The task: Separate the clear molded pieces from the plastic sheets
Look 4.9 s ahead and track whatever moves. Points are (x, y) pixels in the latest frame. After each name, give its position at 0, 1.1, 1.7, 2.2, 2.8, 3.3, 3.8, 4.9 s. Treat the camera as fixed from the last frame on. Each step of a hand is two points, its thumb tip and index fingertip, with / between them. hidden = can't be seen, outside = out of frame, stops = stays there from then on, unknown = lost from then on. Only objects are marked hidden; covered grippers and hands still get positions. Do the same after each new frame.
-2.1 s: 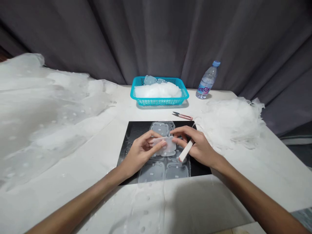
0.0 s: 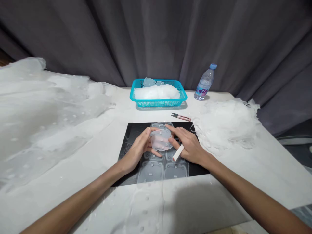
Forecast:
left hand: (151, 128)/(162, 130) (164, 140)/(163, 134) (165, 140)/(166, 134) (164, 141)/(167, 134) (164, 143)/(166, 133) (162, 140)/(161, 136) stops
right hand: (170, 140)/(164, 125) (171, 136)/(169, 123) (171, 136)/(167, 127) (171, 136)/(166, 129) (164, 148)/(164, 127) (169, 141)/(170, 135) (170, 143)/(166, 133) (171, 138)/(167, 140)

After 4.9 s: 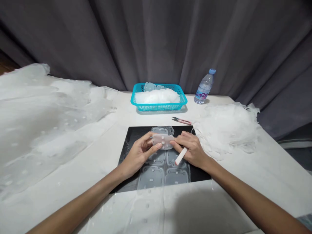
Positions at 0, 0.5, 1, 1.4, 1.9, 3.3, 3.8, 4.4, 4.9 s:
flat white cutting tool: (181, 156) (180, 160) (180, 162) (179, 162) (179, 162) (180, 162) (185, 161) (186, 164) (186, 169)
clear molded plastic piece: (163, 142) (164, 143) (164, 147) (165, 146) (166, 147) (167, 153) (166, 156) (169, 152) (169, 153)
left hand: (164, 145)/(163, 141) (165, 147)/(164, 142) (165, 148)/(166, 151) (162, 145)/(169, 147) (164, 147)/(171, 147) (166, 152)/(168, 159) (169, 155)/(167, 156) (165, 152)/(169, 157) (163, 153)/(175, 149)
right hand: (172, 143)/(168, 144) (172, 146)/(172, 125) (170, 148)/(166, 133) (172, 145)/(167, 140) (172, 146)/(166, 138) (173, 145)/(170, 145) (176, 145)/(177, 149) (177, 147)/(180, 153) (176, 151)/(178, 158)

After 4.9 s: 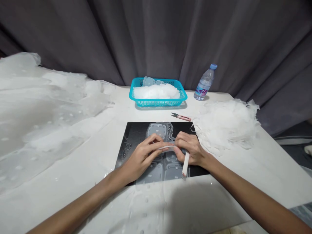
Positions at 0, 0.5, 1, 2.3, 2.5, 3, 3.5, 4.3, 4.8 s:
flat white cutting tool: (186, 164) (185, 164) (239, 105) (171, 146) (170, 148) (174, 149) (171, 154) stops
left hand: (163, 149)/(175, 144) (163, 147)/(174, 143) (161, 153)/(163, 135) (154, 153)/(154, 137) stops
right hand: (175, 146)/(177, 153) (176, 146)/(174, 151) (234, 105)/(237, 106) (155, 146)/(153, 149) (154, 147)/(151, 149) (158, 148)/(155, 149) (156, 148)/(153, 148) stops

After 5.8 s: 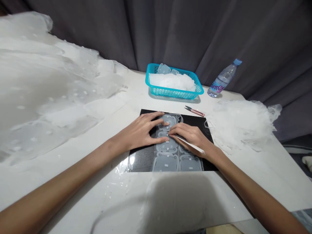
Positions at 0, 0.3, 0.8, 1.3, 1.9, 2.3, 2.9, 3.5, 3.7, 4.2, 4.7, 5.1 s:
flat white cutting tool: (188, 144) (187, 146) (188, 145) (201, 127) (206, 134) (190, 139) (200, 130) (174, 124) (177, 118) (182, 122) (189, 113) (197, 132)
clear molded plastic piece: (167, 123) (167, 123) (167, 123) (174, 114) (162, 122) (163, 123) (167, 132) (169, 138) (168, 134) (166, 134) (168, 132) (172, 128)
clear plastic sheet with molded pieces: (178, 162) (178, 162) (178, 162) (177, 158) (178, 158) (178, 158) (178, 158) (176, 158) (176, 156) (177, 156) (176, 156) (181, 157)
left hand: (169, 140)/(167, 124) (168, 140)/(167, 124) (168, 129)/(155, 127) (165, 127)/(155, 133) (167, 119)/(170, 121) (173, 127)/(170, 126) (172, 127)/(167, 138) (171, 138)/(170, 144) (169, 139)/(168, 143) (169, 130)/(164, 135) (169, 131)/(165, 133) (166, 128)/(162, 128)
right hand: (174, 137)/(169, 137) (172, 137)/(169, 137) (169, 133)/(164, 128) (186, 113)/(181, 111) (196, 115)/(184, 120) (175, 127)/(174, 129) (187, 119)/(185, 119) (170, 123)/(170, 125) (175, 113)/(175, 118) (174, 128)/(173, 129) (189, 109)/(185, 103) (180, 128)/(182, 128)

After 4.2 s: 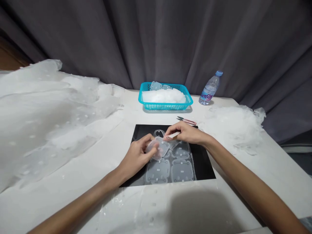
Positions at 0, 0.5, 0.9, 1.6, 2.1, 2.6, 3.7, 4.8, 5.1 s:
flat white cutting tool: (173, 135) (180, 125) (181, 145) (181, 151) (172, 155) (175, 150) (176, 148) (177, 147) (180, 141)
left hand: (161, 144)/(157, 149) (160, 145)/(157, 147) (156, 143)/(153, 143) (154, 148)/(159, 143) (155, 144)/(156, 137) (156, 146)/(158, 144) (157, 146)/(161, 143) (163, 147)/(162, 149) (160, 143)/(157, 149)
right hand: (165, 141)/(165, 142) (180, 121)/(175, 116) (166, 143)/(168, 142) (168, 143)/(172, 143) (166, 153)/(169, 148) (168, 143)/(170, 144) (169, 141)/(171, 143) (168, 144)/(169, 145) (170, 144)/(170, 143)

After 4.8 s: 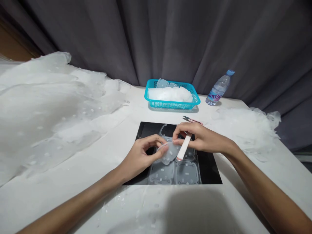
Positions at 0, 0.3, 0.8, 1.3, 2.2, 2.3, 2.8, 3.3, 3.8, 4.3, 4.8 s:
flat white cutting tool: (184, 148) (186, 141) (192, 135) (192, 125) (184, 86) (186, 77) (213, 143) (207, 160) (203, 161) (201, 167) (205, 169)
clear molded plastic piece: (168, 151) (169, 149) (169, 142) (172, 140) (174, 95) (176, 90) hidden hidden hidden hidden hidden
clear plastic sheet with molded pieces: (175, 171) (175, 171) (175, 171) (175, 171) (175, 171) (172, 169) (170, 166) stops
left hand: (168, 147)/(167, 148) (166, 142)/(162, 147) (160, 138)/(157, 145) (165, 139)/(160, 145) (168, 163)/(169, 140) (168, 162)/(166, 141) (175, 161)/(172, 144) (175, 159)/(177, 146) (174, 166)/(179, 158) stops
right hand: (174, 143)/(175, 144) (176, 143)/(176, 143) (183, 138)/(181, 142) (181, 130)/(184, 138) (183, 90)/(183, 95) (187, 81)/(186, 87) (195, 134)/(191, 142) (185, 154)/(183, 154) (183, 156)/(181, 157) (181, 157)/(178, 158) (185, 156)/(182, 158)

